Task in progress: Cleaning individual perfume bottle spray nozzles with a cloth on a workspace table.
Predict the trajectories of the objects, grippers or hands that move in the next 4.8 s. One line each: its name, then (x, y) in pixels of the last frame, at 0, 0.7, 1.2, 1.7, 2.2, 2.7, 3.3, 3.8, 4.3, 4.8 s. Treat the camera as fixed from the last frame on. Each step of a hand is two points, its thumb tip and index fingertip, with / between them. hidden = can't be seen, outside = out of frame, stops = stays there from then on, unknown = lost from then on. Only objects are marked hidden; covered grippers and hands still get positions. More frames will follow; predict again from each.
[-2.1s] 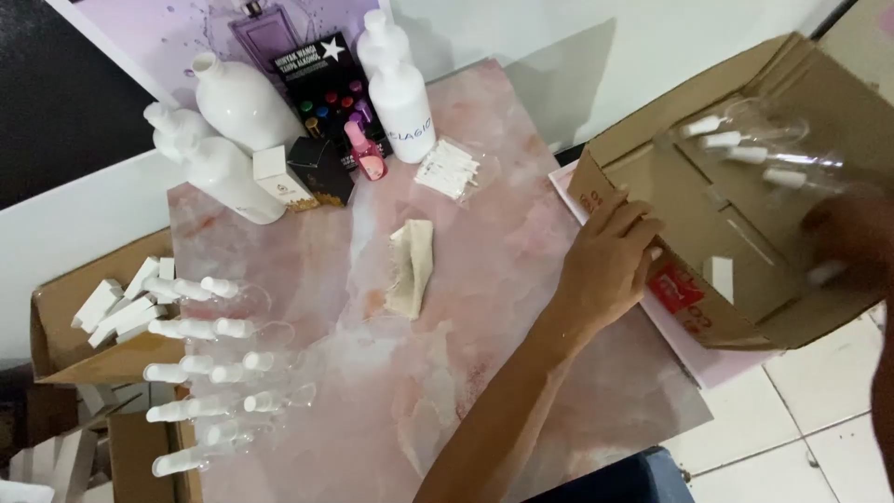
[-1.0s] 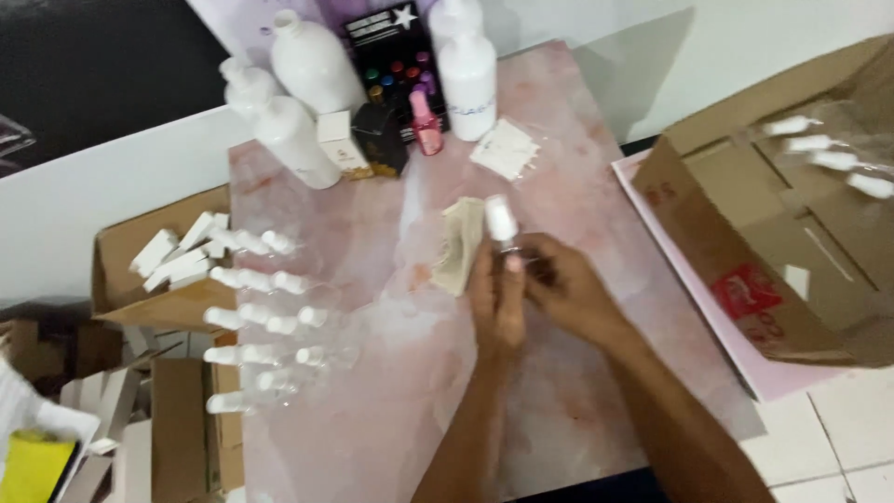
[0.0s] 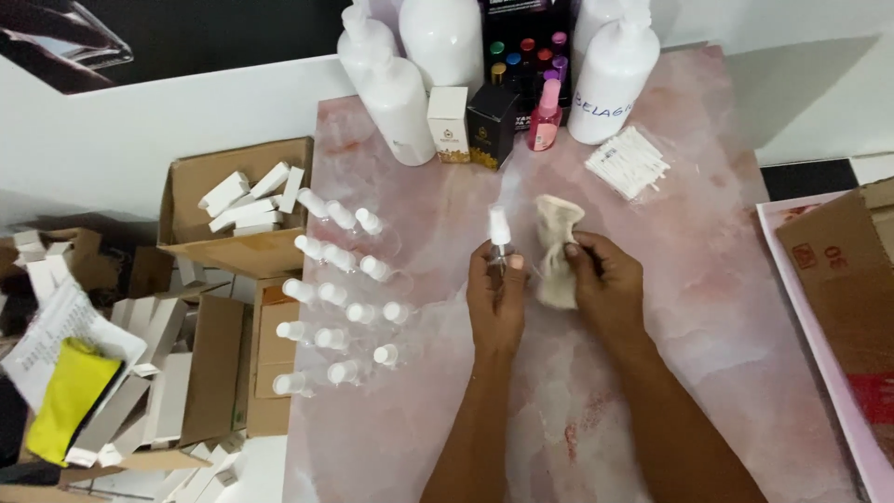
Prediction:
small clear spray bottle: (503, 265) (501, 270) (495, 269) (496, 270) (499, 276) (488, 271) (496, 267) (544, 304) (548, 308) (559, 299)
white spray nozzle with tube: (499, 226) (488, 234) (476, 231) (472, 233) (476, 237) (462, 233) (488, 227) (561, 259) (569, 250) (571, 261)
cream cloth: (557, 251) (561, 284) (557, 300) (555, 312) (558, 327) (607, 296) (603, 280) (601, 287) (603, 287) (614, 272)
left hand: (518, 257)/(507, 240) (534, 273)/(518, 256) (532, 270)/(513, 252) (528, 277)/(516, 256) (525, 289)/(519, 262) (518, 275)/(505, 254) (509, 259)/(510, 244) (535, 269)/(560, 310) (541, 272)/(562, 314) (568, 285)/(571, 285)
right hand: (569, 248)/(560, 242) (569, 267)/(538, 245) (554, 259)/(552, 245) (542, 291)/(529, 275) (540, 286)/(529, 276) (579, 276)/(566, 268) (559, 258)/(546, 254) (555, 265)/(543, 261) (547, 263)/(535, 262) (552, 278)/(541, 279)

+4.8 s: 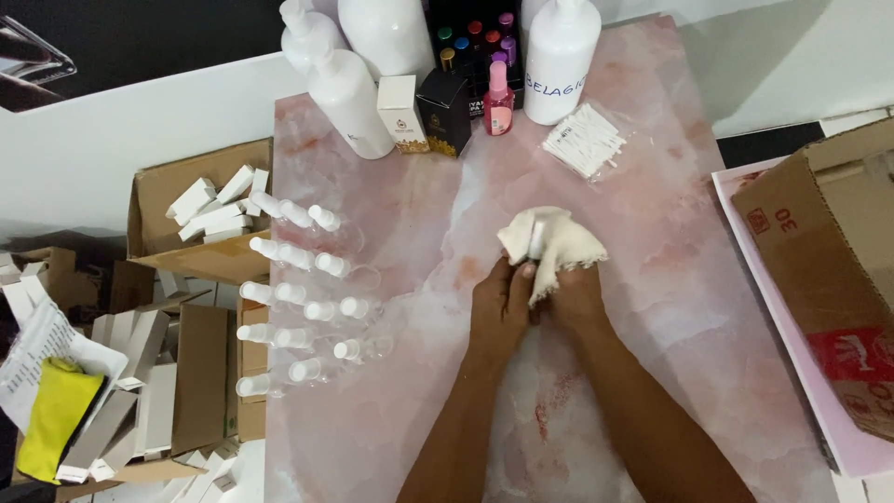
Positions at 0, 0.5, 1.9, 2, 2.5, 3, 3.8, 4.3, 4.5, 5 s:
small clear spray bottle: (527, 279) (505, 270) (495, 260) (493, 261) (508, 260) (506, 265) (516, 280) (513, 288) (512, 288) (505, 283)
white spray nozzle with tube: (536, 240) (515, 235) (514, 214) (521, 215) (545, 230) (540, 228) (527, 245) (517, 247) (515, 246) (507, 243)
cream cloth: (557, 246) (512, 255) (517, 275) (460, 254) stops
small clear plastic cap: hidden hidden (517, 203) (525, 205) (555, 222) (550, 218) (532, 235) (598, 213) stops
left hand: (533, 265)/(540, 264) (506, 260)/(517, 251) (508, 261)/(490, 230) (517, 260)/(493, 229) (526, 267)/(509, 231) (522, 263)/(508, 231) (529, 256)/(537, 261) (504, 255)/(530, 263) (502, 257)/(529, 258) (496, 254)/(520, 262)
right hand: (516, 258)/(506, 260) (523, 255)/(513, 261) (558, 249)/(520, 227) (561, 231)/(532, 209) (542, 225)/(542, 213) (547, 227)/(547, 199) (541, 226)/(526, 221) (589, 211)/(591, 200) (608, 213)/(604, 200) (516, 246)/(511, 248)

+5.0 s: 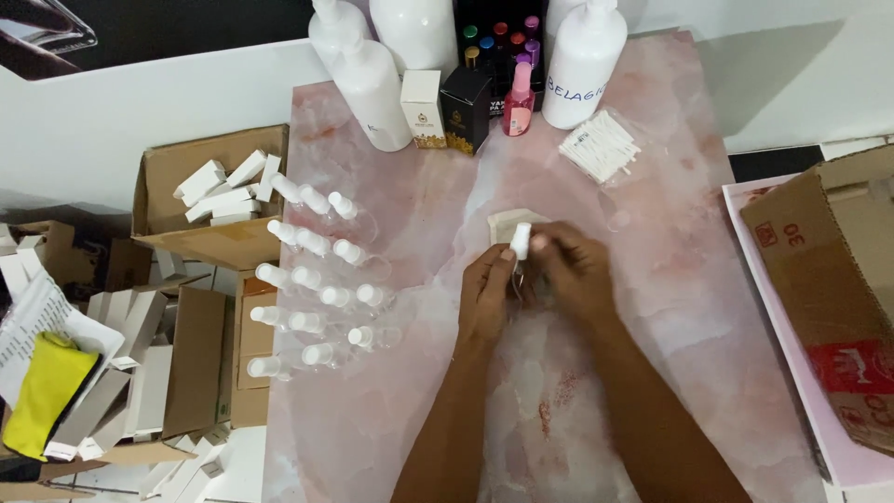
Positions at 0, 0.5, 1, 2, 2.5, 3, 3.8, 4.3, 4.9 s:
small clear spray bottle: (517, 279) (515, 286) (513, 289) (512, 277) (501, 280) (496, 268) (496, 272) (496, 269) (494, 264)
white spray nozzle with tube: (521, 240) (526, 248) (522, 246) (527, 233) (600, 208) (556, 215) (548, 193) stops
cream cloth: (511, 229) (511, 229) (511, 229) (511, 229) (511, 229) (511, 229) (495, 278) (504, 289) (452, 283)
left hand: (510, 251)/(533, 260) (508, 244)/(525, 296) (497, 238)/(520, 287) (494, 245)/(511, 290) (483, 239)/(511, 282) (473, 233)/(509, 245) (468, 234)/(517, 259) (473, 234)/(507, 259) (484, 238)/(496, 227)
right hand: (532, 244)/(526, 245) (513, 261)/(507, 261) (522, 258)/(527, 212) (524, 255)/(542, 204) (603, 209)/(617, 192) (546, 220)/(565, 219) (526, 239)/(541, 223) (525, 250)/(537, 246) (517, 245)/(508, 258)

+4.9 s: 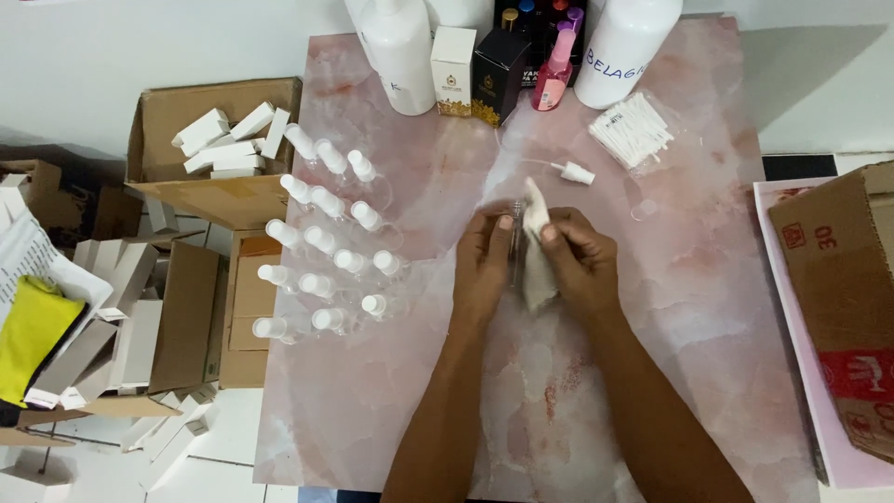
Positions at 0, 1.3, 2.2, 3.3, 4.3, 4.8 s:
small clear spray bottle: (514, 245) (526, 241) (492, 228) hidden hidden (506, 240)
cream cloth: (536, 251) (553, 259) (549, 248) (583, 266) (560, 259) (556, 279)
left hand: (507, 216)/(519, 206) (516, 222)/(519, 212) (486, 214)/(489, 197) (516, 239)/(534, 237) (507, 230)/(518, 197) (507, 227)/(526, 223)
right hand: (542, 226)/(531, 239) (570, 216)/(565, 222) (540, 236)/(530, 235) (563, 223)/(535, 219) (515, 256)/(509, 220) (523, 249)/(512, 275)

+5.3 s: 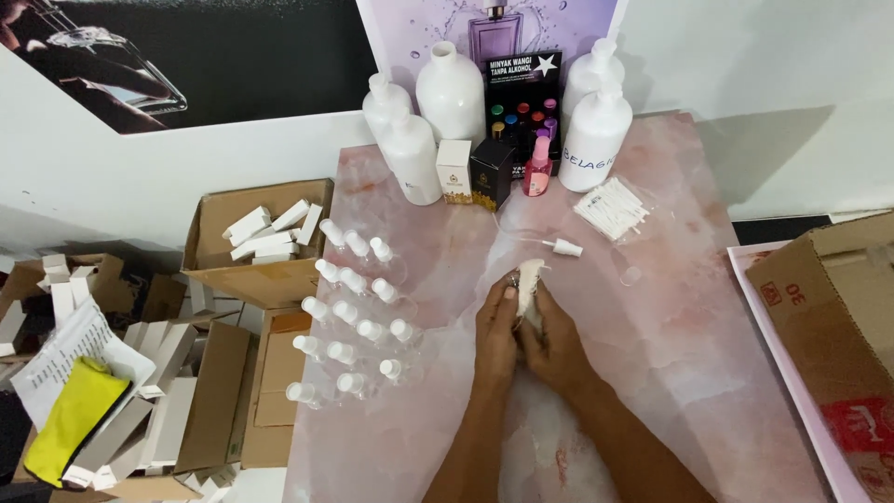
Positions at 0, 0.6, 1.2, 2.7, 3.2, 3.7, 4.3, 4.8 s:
small clear spray bottle: (514, 296) (519, 300) (506, 301) hidden (490, 315) (520, 295) (530, 310) (527, 312)
cream cloth: (529, 293) (535, 327) (532, 328) (522, 320) (522, 352) (552, 292) (539, 326) (537, 315)
left hand: (513, 290)/(527, 274) (518, 293)/(536, 277) (515, 298)/(520, 282) (498, 295)/(522, 292) (462, 291)/(488, 283) (510, 287)/(490, 268) (529, 273)/(534, 302) (524, 275)/(534, 303)
right hand: (523, 320)/(526, 272) (541, 286)/(522, 337) (519, 312)/(518, 336) (529, 294)/(516, 350) (504, 325)/(523, 366) (573, 295)/(570, 266) (563, 298)/(533, 286) (544, 301)/(521, 280)

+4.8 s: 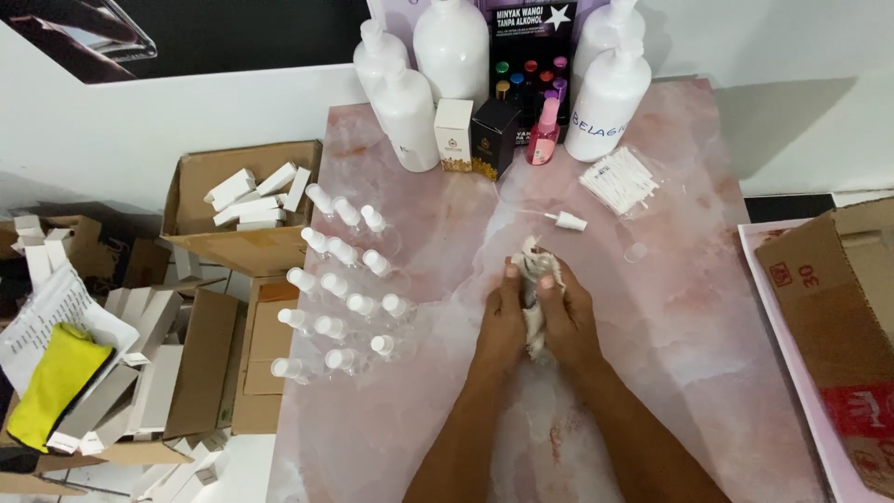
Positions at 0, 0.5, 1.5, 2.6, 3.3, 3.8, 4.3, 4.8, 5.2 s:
small clear spray bottle: (528, 289) (533, 276) (524, 285) (512, 276) (512, 281) (517, 304) hidden hidden hidden
cream cloth: (538, 293) (565, 276) (559, 304) (548, 292) (550, 288) (535, 281) (547, 282) (526, 266) (528, 292)
left hand: (527, 251)/(534, 280) (520, 264)/(529, 264) (540, 280)/(527, 261) (530, 271)/(501, 256) (499, 261)/(496, 250) (485, 250)/(532, 253) (536, 282)/(548, 251) (518, 275)/(502, 236) (500, 261)/(519, 236)
right hand: (546, 279)/(523, 256) (597, 245)/(562, 256) (562, 262)/(564, 263) (558, 258)/(554, 273) (564, 269)/(553, 269) (521, 279)/(530, 247) (564, 260)/(559, 232) (528, 275)/(534, 251) (523, 278)/(528, 245)

